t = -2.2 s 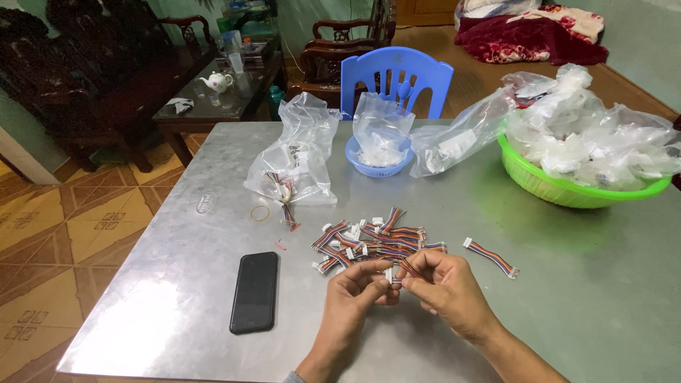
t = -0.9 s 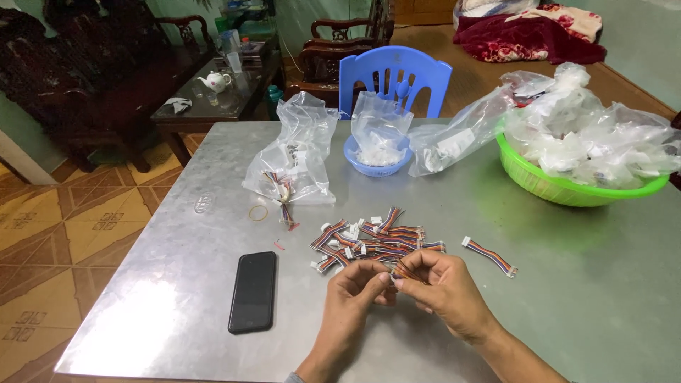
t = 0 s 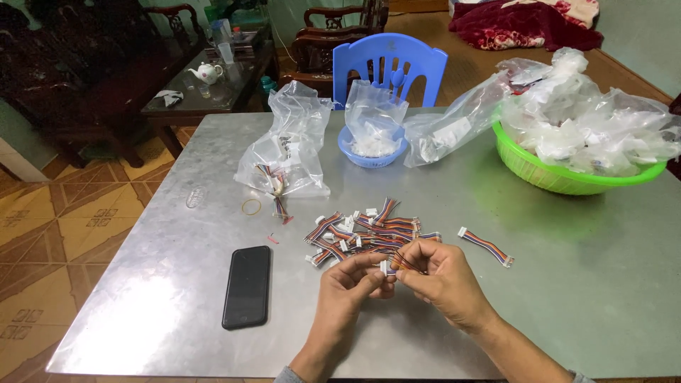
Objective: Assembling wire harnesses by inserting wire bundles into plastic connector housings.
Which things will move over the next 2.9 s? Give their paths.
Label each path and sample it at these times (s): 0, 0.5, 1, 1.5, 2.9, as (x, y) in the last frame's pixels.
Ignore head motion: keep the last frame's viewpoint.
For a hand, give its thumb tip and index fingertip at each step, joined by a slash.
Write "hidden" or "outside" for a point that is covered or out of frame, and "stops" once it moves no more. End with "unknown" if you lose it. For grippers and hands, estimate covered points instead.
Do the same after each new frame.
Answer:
right hand: (395, 272)/(409, 276) (393, 274)/(397, 274) (391, 273)/(395, 271) (399, 271)/(404, 274) (393, 271)/(397, 272)

